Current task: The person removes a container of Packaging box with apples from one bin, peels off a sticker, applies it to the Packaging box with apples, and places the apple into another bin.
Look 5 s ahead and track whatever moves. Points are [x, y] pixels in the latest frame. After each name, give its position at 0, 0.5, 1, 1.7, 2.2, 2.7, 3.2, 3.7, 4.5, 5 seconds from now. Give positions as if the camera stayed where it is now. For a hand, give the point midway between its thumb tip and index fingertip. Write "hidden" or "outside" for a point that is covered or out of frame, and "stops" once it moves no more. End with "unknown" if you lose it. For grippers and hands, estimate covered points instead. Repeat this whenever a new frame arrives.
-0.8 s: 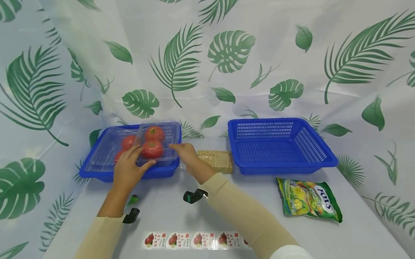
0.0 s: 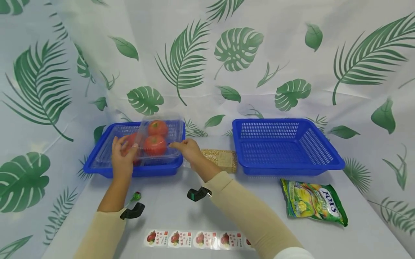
clear plastic box with two apples: [160, 137] [159, 137] [162, 138] [168, 149] [180, 171] [189, 192] [194, 201] [203, 196] [208, 195] [211, 194]
left hand: [141, 140] [142, 141] [151, 143] [147, 151] [160, 160] [174, 175] [182, 178] [177, 179] [185, 175] [188, 173]
right hand: [182, 145] [182, 147] [188, 149] [214, 139] [224, 146] [222, 178] [226, 189] [237, 186] [242, 187] [243, 188]

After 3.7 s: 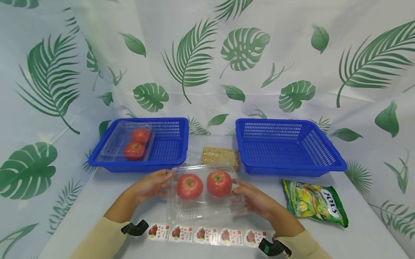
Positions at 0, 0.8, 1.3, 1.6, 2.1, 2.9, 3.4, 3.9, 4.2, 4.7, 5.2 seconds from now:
clear plastic box with two apples: [206, 192] [211, 192] [214, 191] stops
strip of apple stickers: [218, 236] [218, 236] [218, 236] [218, 236] [218, 236] [218, 236] [218, 236] [217, 234] [217, 237] [228, 232] [228, 234]
white sticker with red apple picture: [158, 232] [158, 232] [158, 232] [158, 232] [158, 232] [158, 232] [158, 232] [157, 230] [157, 238] [177, 224] [208, 211]
left hand: [181, 175] [188, 171] [191, 170] [191, 169] [191, 170] [179, 183] [155, 220] [158, 231] [159, 229] [178, 220] [208, 207]
right hand: [239, 184] [244, 185] [245, 186] [245, 187] [245, 187] [250, 188] [257, 189] [250, 189] [248, 188] [246, 190] [232, 192]

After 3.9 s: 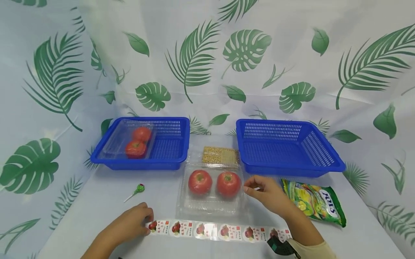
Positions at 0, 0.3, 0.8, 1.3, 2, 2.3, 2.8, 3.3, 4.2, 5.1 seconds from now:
strip of apple stickers: [217, 232] [217, 235] [229, 230] [229, 231] [227, 232] stops
white sticker with red apple picture: [158, 227] [159, 234] [178, 220] [209, 208] [214, 193] [215, 198] [215, 199] [214, 198] [213, 203] [215, 198]
left hand: [158, 228] [160, 226] [179, 218] [209, 205] [216, 194] [217, 198] [218, 198] [216, 198] [194, 208] [170, 225]
right hand: [250, 188] [249, 187] [247, 189] [233, 191] [221, 198] [219, 198] [218, 200] [219, 197] [224, 201] [230, 195]

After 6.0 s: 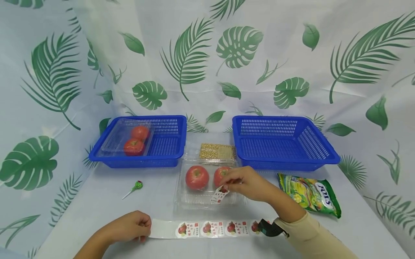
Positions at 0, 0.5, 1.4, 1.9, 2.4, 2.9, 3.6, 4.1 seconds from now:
white sticker with red apple picture: [220, 194] [222, 190] [216, 179] [211, 176] stops
left hand: [156, 232] [156, 229] [209, 185] [211, 176] [213, 173] [213, 172] [212, 174] [212, 177]
right hand: [229, 186] [230, 181] [225, 168] [218, 167] [217, 166] [217, 167] [215, 169] [217, 173]

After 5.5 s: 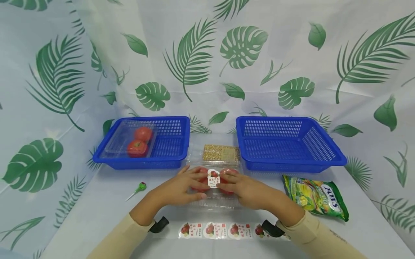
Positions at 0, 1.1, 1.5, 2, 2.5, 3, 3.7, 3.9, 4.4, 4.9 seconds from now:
clear plastic box with two apples: [213, 186] [213, 186] [215, 188] [217, 188] [216, 189] [216, 194] [215, 202] [214, 207] [211, 204] [207, 183]
white sticker with red apple picture: [213, 178] [213, 178] [216, 180] [216, 181] [216, 181] [217, 185] [217, 191] [216, 195] [211, 192] [207, 172]
left hand: [215, 192] [219, 167] [217, 167] [212, 166] [200, 167] [198, 177] [197, 187] [203, 188] [199, 182] [193, 169]
right hand: [234, 188] [234, 200] [240, 199] [257, 188] [256, 197] [260, 196] [261, 190] [259, 189] [253, 185] [247, 182]

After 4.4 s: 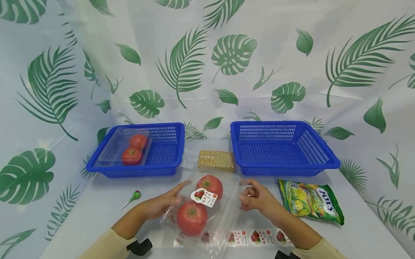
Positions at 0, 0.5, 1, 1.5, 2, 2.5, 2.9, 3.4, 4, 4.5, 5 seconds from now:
clear plastic box with two apples: [204, 210] [201, 188] [207, 177] [219, 169] [238, 156] [257, 146] [269, 136] [289, 133] [300, 141] [298, 144] [295, 146]
white sticker with red apple picture: [204, 197] [200, 177] [206, 168] [218, 161] [238, 146] [258, 134] [271, 126] [289, 125] [298, 132] [292, 138] [293, 139]
left hand: [193, 188] [186, 175] [191, 170] [200, 168] [214, 160] [229, 158] [241, 155] [245, 156] stops
right hand: [246, 189] [240, 187] [240, 180] [252, 170] [273, 154] [291, 144] [303, 134] [320, 132] [332, 133] [328, 140] [330, 145]

